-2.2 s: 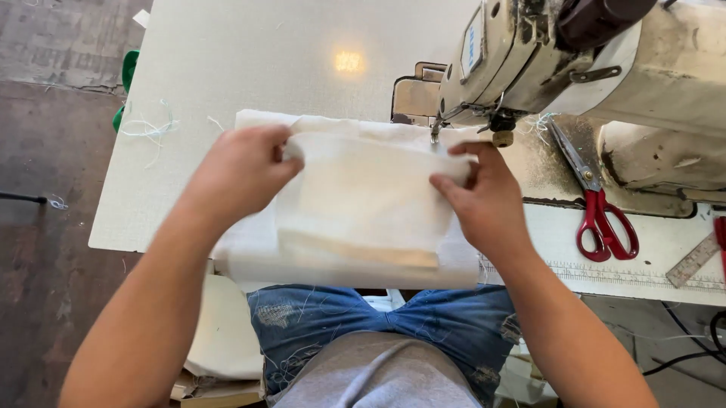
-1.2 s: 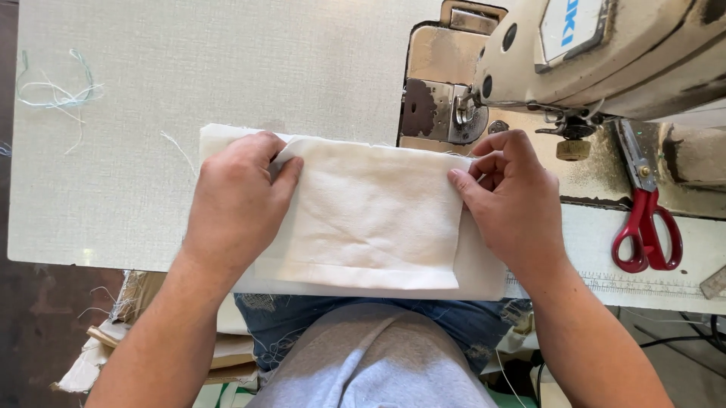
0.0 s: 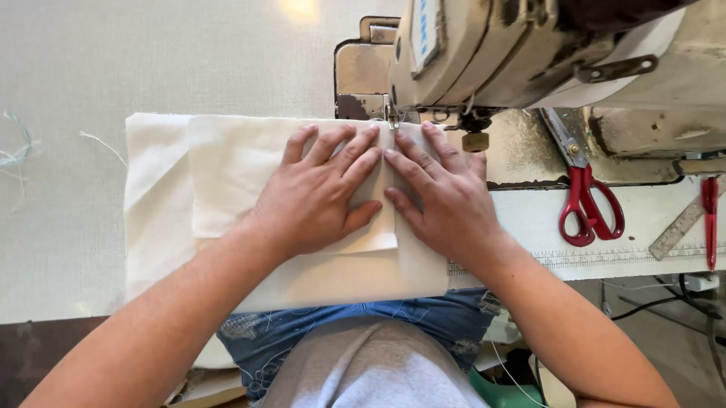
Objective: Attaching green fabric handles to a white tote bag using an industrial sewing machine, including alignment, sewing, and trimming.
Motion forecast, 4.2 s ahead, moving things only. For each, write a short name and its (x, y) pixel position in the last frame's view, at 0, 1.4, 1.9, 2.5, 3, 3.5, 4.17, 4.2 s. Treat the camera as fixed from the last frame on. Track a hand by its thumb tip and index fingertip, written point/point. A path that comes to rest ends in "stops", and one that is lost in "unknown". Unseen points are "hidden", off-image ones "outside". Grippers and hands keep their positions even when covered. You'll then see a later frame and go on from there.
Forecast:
large white tote bag panel: (284, 227) (296, 235) stops
left hand: (381, 203)/(376, 147) (258, 293)/(226, 277) (19, 377)/(17, 383) (179, 327)/(183, 337) (176, 363)/(176, 375) (65, 142)/(75, 147) outside outside
right hand: (387, 190)/(386, 152) (390, 188)/(389, 153) (394, 191)/(394, 157) (388, 193)/(389, 157) (397, 191)/(395, 156) (420, 185)/(421, 153) (375, 245)/(369, 226) (355, 272)/(351, 252)

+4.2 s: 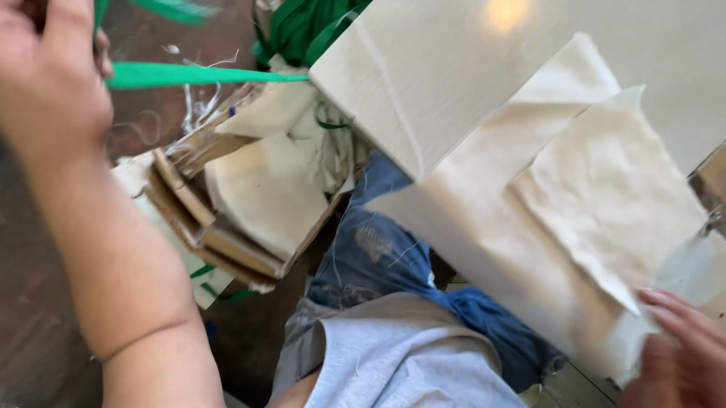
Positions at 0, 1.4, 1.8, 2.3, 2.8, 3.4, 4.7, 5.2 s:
green fabric handle strap: (153, 75) outside (393, 377) outside (479, 366) outside (649, 406) (700, 322)
left hand: outside/(71, 17) outside (245, 368)/(260, 353) outside (365, 394)/(346, 362) outside (712, 407)/(697, 359) outside
right hand: (658, 333)/(657, 312) outside/(547, 362) outside outside outside/(591, 400) outside (642, 384)/(646, 325) (644, 386)/(693, 375)

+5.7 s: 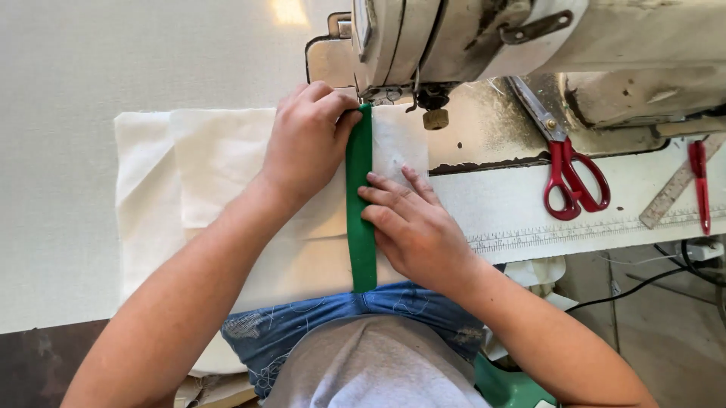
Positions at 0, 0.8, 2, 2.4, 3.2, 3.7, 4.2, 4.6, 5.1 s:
small white fabric pocket piece: (255, 170) (255, 170) (249, 177) (241, 172) (254, 167) (254, 167) (254, 167) (252, 151) (245, 100)
large white tote bag panel: (278, 227) (278, 227) (270, 229) (261, 222) (269, 217) (269, 217) (269, 217) (262, 210) (254, 189)
green fabric handle strap: (361, 204) (363, 216) (365, 211) (363, 206) (367, 230) (369, 221) (369, 200) (369, 194) (367, 182)
left hand: (355, 113)/(354, 108) (359, 122)/(359, 116) (370, 200)/(363, 137) (368, 196)/(360, 136) (360, 189)/(362, 152) (366, 206)/(360, 156) (370, 219)/(362, 151) (371, 205)/(360, 140) (368, 151)/(359, 85)
right hand: (365, 223)/(359, 214) (366, 233)/(362, 227) (376, 169)/(383, 102) (641, 144)/(665, 127) (358, 342)/(357, 342) (373, 330)/(372, 331) (376, 290)/(375, 256) (369, 278)/(374, 239) (367, 227)/(370, 188)

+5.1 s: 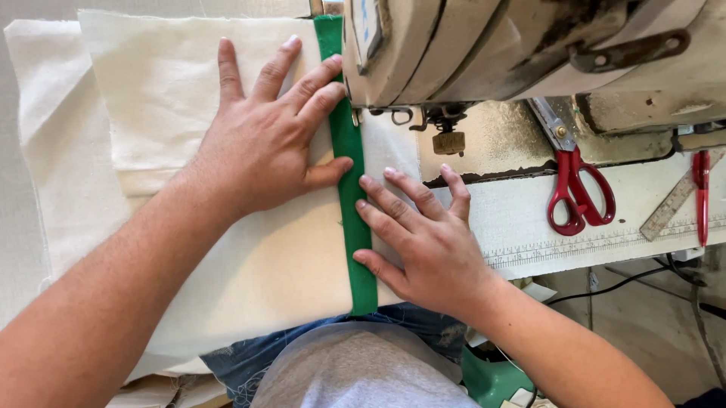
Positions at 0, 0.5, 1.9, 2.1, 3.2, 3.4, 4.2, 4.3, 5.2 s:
small white fabric pocket piece: (204, 100) (192, 54) (223, 107) stops
large white tote bag panel: (221, 204) (231, 176) (244, 183) stops
green fabric handle strap: (353, 187) (350, 174) (386, 157) (386, 157) (363, 211) (373, 223) (368, 229) stops
red-handled scissors: (567, 154) (567, 154) (440, 50) (441, 46) (562, 114) stops
left hand: (356, 163)/(344, 83) (350, 91)/(342, 19) outside outside (354, 368)/(349, 325) outside (359, 343)/(346, 316) (360, 337)/(357, 340) (204, 326)/(193, 356)
right hand: (354, 252)/(358, 207) (357, 212)/(356, 159) (473, 80)/(508, 114) (518, 75)/(551, 109) (390, 353)/(380, 343) (408, 372)/(398, 363) (389, 376)/(380, 368) (391, 369)/(382, 367) (396, 371)/(393, 372)

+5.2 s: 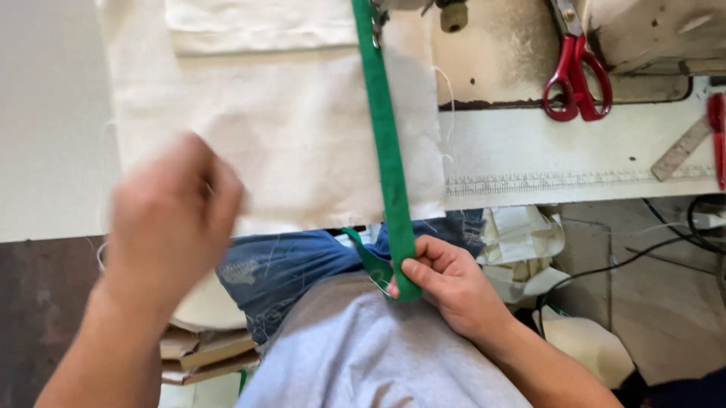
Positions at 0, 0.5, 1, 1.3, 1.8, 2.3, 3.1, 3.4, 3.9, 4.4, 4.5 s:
small white fabric pocket piece: (267, 25) (267, 25) (267, 25) (267, 25) (267, 25) outside outside outside outside stops
large white tote bag panel: (278, 111) (281, 113) (280, 105) (280, 105) (280, 105) (273, 87) (267, 19) (274, 27) (262, 45) stops
green fabric handle strap: (388, 153) (384, 151) (379, 131) (380, 123) (382, 113) (379, 102) (383, 44) (387, 77) (364, 99) stops
red pen: (719, 138) (719, 138) (719, 138) (719, 138) (719, 138) (719, 138) (719, 138) (719, 138) (724, 139) outside outside
left hand: (244, 190)/(232, 216) (383, 227)/(375, 246) (362, 184)/(354, 167) (378, 125)/(364, 105) (385, 142)/(373, 96) (383, 147)/(375, 85) (382, 84)/(374, 20) (387, 76)/(380, 3) (396, 146)/(381, 62) (354, 128)/(365, 89) (371, 141)/(374, 89)
right hand: (408, 266)/(405, 271) (395, 277)/(386, 269) (388, 204)/(368, 194) (403, 203)/(380, 193) (405, 203)/(383, 190) (386, 205)/(387, 182) (384, 142)/(388, 112) (458, 157)/(463, 107) outside (697, 196)/(718, 192) (719, 165)/(708, 187)

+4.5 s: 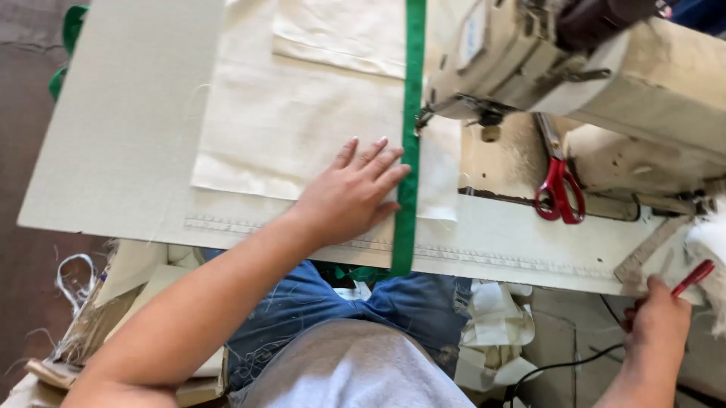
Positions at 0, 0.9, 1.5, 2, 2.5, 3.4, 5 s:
metal ruler: (647, 249) (419, 212) (388, 258) (390, 265) (391, 270) (391, 271) (402, 262)
red pen: (686, 283) (410, 321) (540, 232) (423, 241) (423, 243) (470, 158) (678, 250)
left hand: (402, 205)/(410, 166) (398, 219)/(394, 140) (392, 231)/(390, 181) (391, 246)/(386, 205) (398, 246)/(392, 205) (398, 245)/(402, 200) (403, 226)/(409, 183)
right hand: (656, 276)/(650, 293) (395, 337)/(398, 340) (504, 253)/(472, 266) (405, 226)/(410, 216) (406, 226)/(408, 218) (422, 149)/(443, 165) (667, 252)/(658, 264)

